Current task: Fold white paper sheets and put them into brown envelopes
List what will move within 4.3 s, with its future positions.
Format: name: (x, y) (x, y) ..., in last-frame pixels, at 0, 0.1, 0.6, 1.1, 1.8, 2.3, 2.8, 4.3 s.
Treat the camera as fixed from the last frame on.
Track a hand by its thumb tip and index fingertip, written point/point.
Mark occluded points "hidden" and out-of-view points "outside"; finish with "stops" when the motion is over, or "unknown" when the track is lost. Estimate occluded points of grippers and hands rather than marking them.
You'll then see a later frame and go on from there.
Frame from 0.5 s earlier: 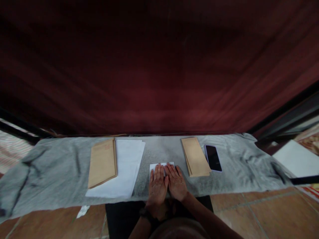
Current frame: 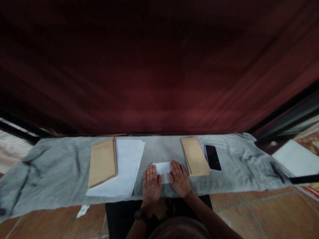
left hand: (159, 177)/(154, 166) (159, 177)/(154, 166) (163, 178)/(154, 166) (169, 188)/(169, 175) (159, 193)/(158, 179) (165, 196)/(164, 183) (170, 184)/(166, 171) (163, 177)/(157, 166)
right hand: (171, 174)/(171, 163) (171, 173)/(171, 163) (172, 179)/(172, 168) (172, 179)/(171, 168) (173, 189)/(169, 178) (174, 190)/(171, 178) (174, 191)/(169, 181) (175, 178)/(173, 168)

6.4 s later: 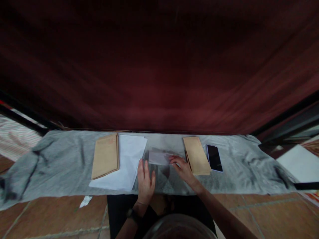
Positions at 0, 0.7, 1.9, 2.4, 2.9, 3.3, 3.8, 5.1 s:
folded white paper sheet: (160, 158) (164, 168) stops
left hand: (153, 173)/(146, 162) (164, 174)/(165, 163) (169, 183)/(166, 170) (164, 184)/(162, 171) (161, 181)/(162, 169) (161, 183)/(163, 171) (160, 182)/(163, 171) (156, 173)/(154, 162)
right hand: (174, 164)/(170, 164) (172, 175)/(167, 167) (173, 174)/(174, 162) (175, 184)/(172, 171) (175, 183)/(173, 171) (174, 177)/(171, 168) (172, 173)/(169, 165) (173, 172)/(174, 161)

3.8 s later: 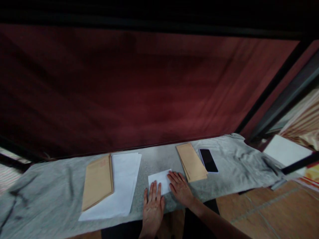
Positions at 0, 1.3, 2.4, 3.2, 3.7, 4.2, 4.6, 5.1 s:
folded white paper sheet: (160, 181) (162, 182) (162, 183) (163, 181) (162, 188) (162, 189) (163, 175) (162, 178)
left hand: (160, 198)/(161, 185) (155, 188)/(151, 177) (162, 199)/(156, 185) (155, 192)/(157, 176) (158, 202)/(164, 187) (150, 204)/(160, 190) (152, 182)/(138, 171) (153, 187)/(153, 186)
right hand: (171, 185)/(167, 177) (172, 183)/(171, 171) (174, 180)/(170, 170) (173, 182)/(169, 184) (168, 195)/(163, 185) (170, 197)/(169, 182) (168, 179)/(163, 177) (172, 178)/(172, 175)

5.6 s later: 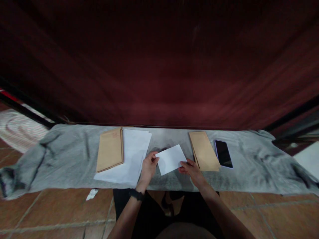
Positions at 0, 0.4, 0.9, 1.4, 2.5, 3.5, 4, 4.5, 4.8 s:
brown envelope: (110, 150) (110, 150) (110, 150) (110, 150) (110, 148) hidden (142, 151) stops
left hand: (158, 158)/(159, 154) (173, 172)/(175, 160) (174, 181)/(172, 164) (153, 168)/(148, 155) (107, 160)/(92, 158) unknown
right hand: (181, 163)/(182, 163) (181, 163)/(182, 163) (181, 164)/(183, 165) (181, 165)/(183, 165) (181, 165)/(182, 166) (183, 164)/(185, 165) (183, 165)/(185, 165) (187, 167)/(188, 164) (183, 165)/(180, 160)

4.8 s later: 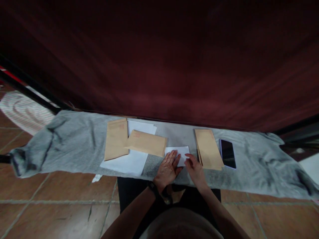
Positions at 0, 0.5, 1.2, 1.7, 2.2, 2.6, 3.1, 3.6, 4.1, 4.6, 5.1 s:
left hand: (181, 169)/(181, 156) (178, 168)/(178, 157) (179, 177)/(178, 160) (175, 179)/(172, 162) (176, 177)/(173, 161) (176, 180)/(173, 162) (176, 180)/(172, 162) (175, 176)/(173, 161) (166, 166)/(169, 155) (157, 158)/(150, 146) (156, 158)/(149, 146)
right hand: (187, 161)/(184, 156) (176, 160)/(173, 151) (180, 159)/(178, 150) (179, 158)/(180, 148) (179, 158)/(180, 149) (179, 158)/(181, 148) (177, 161)/(177, 152) (179, 163)/(181, 153) (179, 164)/(181, 153) (168, 150)/(166, 148) (164, 145)/(164, 146)

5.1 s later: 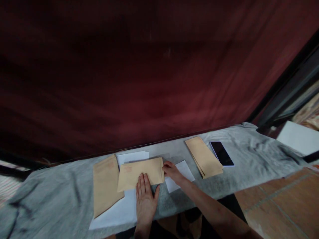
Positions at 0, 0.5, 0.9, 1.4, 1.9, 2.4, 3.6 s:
brown envelope: (142, 174) (145, 179) (154, 184) (157, 189) (159, 186) (161, 185) (148, 202)
left hand: (157, 187)/(146, 176) (158, 190)/(153, 174) (165, 192)/(164, 171) (173, 198)/(171, 171) (171, 195)/(176, 173) (169, 196)/(175, 174) (157, 210)/(155, 179)
right hand: (161, 169)/(161, 170) (164, 176)/(160, 173) (172, 180)/(166, 175) (174, 180)/(170, 175) (176, 182)/(173, 175) (177, 178)/(174, 173) (186, 174)/(187, 164)

